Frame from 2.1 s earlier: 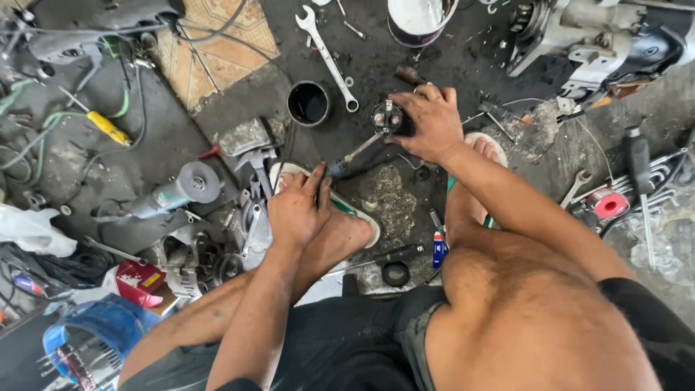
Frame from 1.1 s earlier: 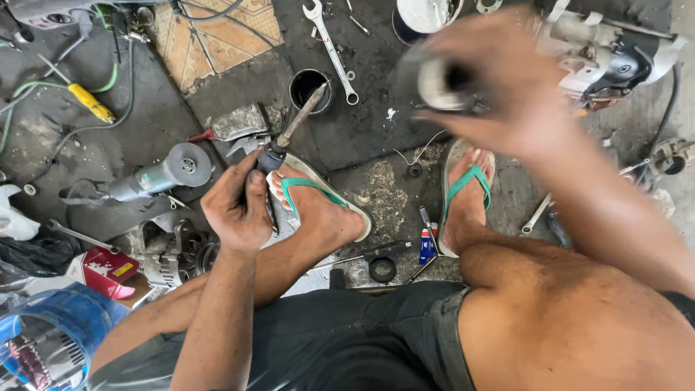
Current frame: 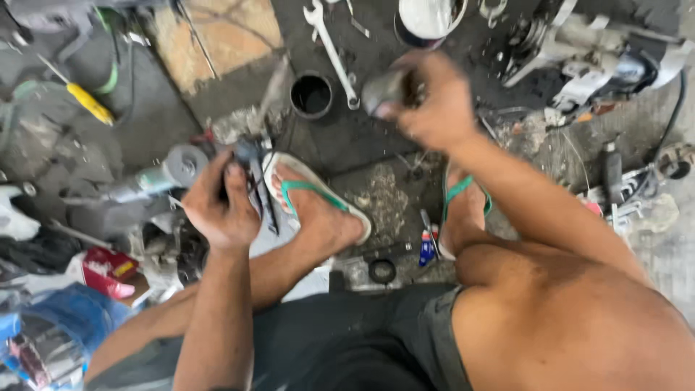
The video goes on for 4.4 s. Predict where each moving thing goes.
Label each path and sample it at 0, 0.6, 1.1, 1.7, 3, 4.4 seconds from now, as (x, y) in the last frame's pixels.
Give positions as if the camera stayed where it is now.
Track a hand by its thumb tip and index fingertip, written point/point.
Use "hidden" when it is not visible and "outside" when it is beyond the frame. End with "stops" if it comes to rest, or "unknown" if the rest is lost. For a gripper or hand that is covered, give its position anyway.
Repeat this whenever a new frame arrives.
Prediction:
soldering iron: (254, 139) (302, 151) (336, 158) (348, 149) stops
cylindrical starter solenoid: (391, 92) (403, 127) (402, 130) stops
thin solder wire: (525, 115) (525, 115) (525, 115) (525, 115) (525, 101) (521, 102)
left hand: (234, 167)/(239, 150) (283, 168)/(286, 151) (322, 177)/(320, 161) (334, 164)/(332, 153) (332, 157)/(332, 146) (331, 157)/(332, 147)
right hand: (380, 118)/(397, 74) (395, 154)/(397, 110) (391, 157)/(406, 114) (410, 183)/(413, 170) (423, 112)/(418, 105) (416, 114)/(415, 110)

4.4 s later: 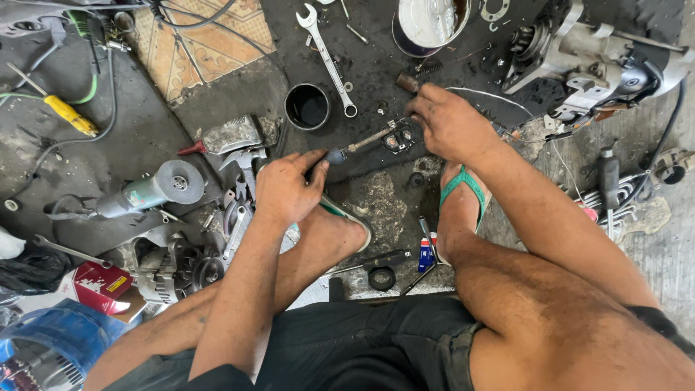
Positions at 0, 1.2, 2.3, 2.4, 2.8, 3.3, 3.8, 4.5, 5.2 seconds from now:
right hand: (411, 119)/(410, 115) (414, 121)/(419, 122) (409, 123)/(415, 124) (408, 124)/(414, 125) (442, 113)/(438, 99) (407, 140)/(408, 133) (403, 148)/(410, 130) stops

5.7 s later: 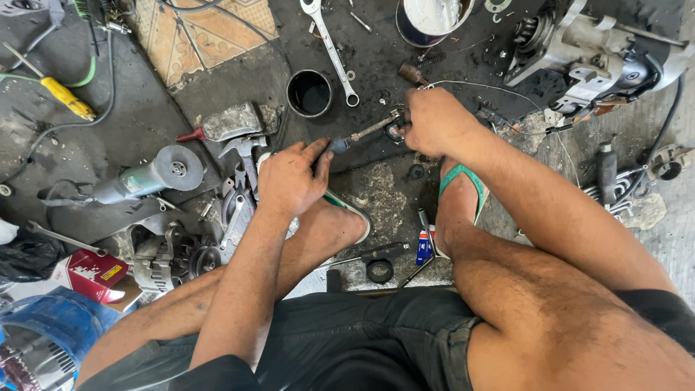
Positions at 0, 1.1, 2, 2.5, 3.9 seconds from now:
right hand: (406, 130)/(416, 118) (444, 107)/(448, 103) (397, 160)/(419, 116) (389, 151)/(415, 103) (418, 148)/(429, 147)

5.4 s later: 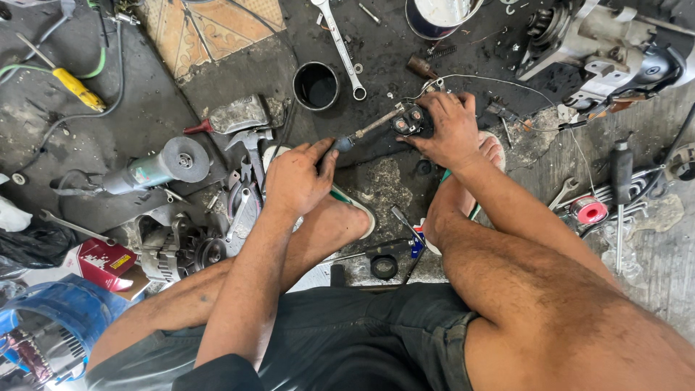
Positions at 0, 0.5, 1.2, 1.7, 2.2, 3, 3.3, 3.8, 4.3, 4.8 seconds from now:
soldering iron: (352, 139) (352, 139) (353, 135) (354, 137) (352, 136) (374, 123) (385, 116) (386, 123) (379, 124) (351, 136)
left hand: (334, 156)/(334, 143) (335, 155)/(333, 143) (336, 153)/(334, 141) (338, 154)/(334, 141) (337, 152)/(333, 140) (355, 142)/(357, 149) (360, 138)/(350, 139) (362, 151)/(354, 150) (352, 146)/(347, 135) (331, 157)/(325, 145)
right hand: (400, 139)/(417, 104) (399, 139)/(418, 104) (427, 161)/(442, 146) (427, 157)/(440, 146) (428, 160)/(440, 148) (546, 90)/(563, 61) (449, 108)/(459, 120) (422, 109)/(400, 133) (417, 103)/(394, 131) (415, 105)/(398, 132)

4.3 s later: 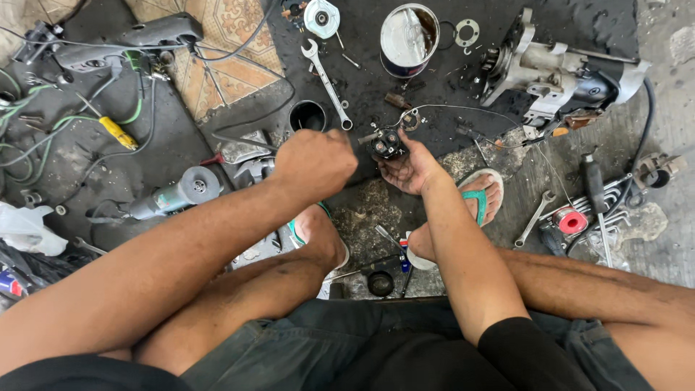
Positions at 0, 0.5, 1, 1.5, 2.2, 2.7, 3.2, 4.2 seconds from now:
soldering iron: (359, 141) (337, 153) (331, 151) (262, 136) (238, 142) (259, 134) (281, 123) (283, 114)
cylindrical starter solenoid: (388, 144) (389, 149) (406, 114) (420, 91) (383, 101) (381, 114) (418, 139) (415, 170)
left hand: (337, 160)/(334, 152) (321, 170)/(317, 161) (313, 168)/(312, 149) (246, 157)/(252, 138) (224, 161)/(227, 147) (245, 153)/(247, 139) (275, 147)/(270, 135) (276, 138)/(271, 126)
right hand: (402, 129)/(384, 155) (398, 130)/(387, 155) (416, 104)/(413, 107) (413, 119)/(456, 64) (358, 119)/(399, 77) (365, 130)/(392, 98) (419, 140)/(425, 146) (400, 206)/(416, 155)

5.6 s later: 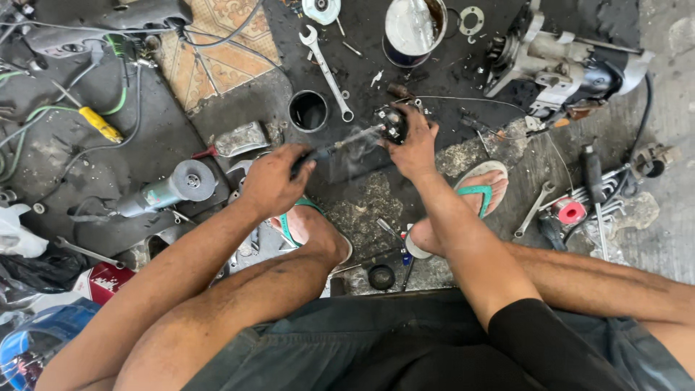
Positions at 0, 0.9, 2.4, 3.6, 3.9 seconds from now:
thin solder wire: (497, 102) (497, 102) (495, 101) (491, 122) (489, 122)
left hand: (312, 166)/(309, 151) (324, 168)/(320, 153) (320, 159)/(319, 151) (321, 158)/(323, 147) (322, 159)/(324, 148)
right hand: (377, 145)/(395, 107) (415, 125)/(420, 105) (410, 116)/(421, 104) (408, 134)/(412, 129) (400, 138)/(404, 133)

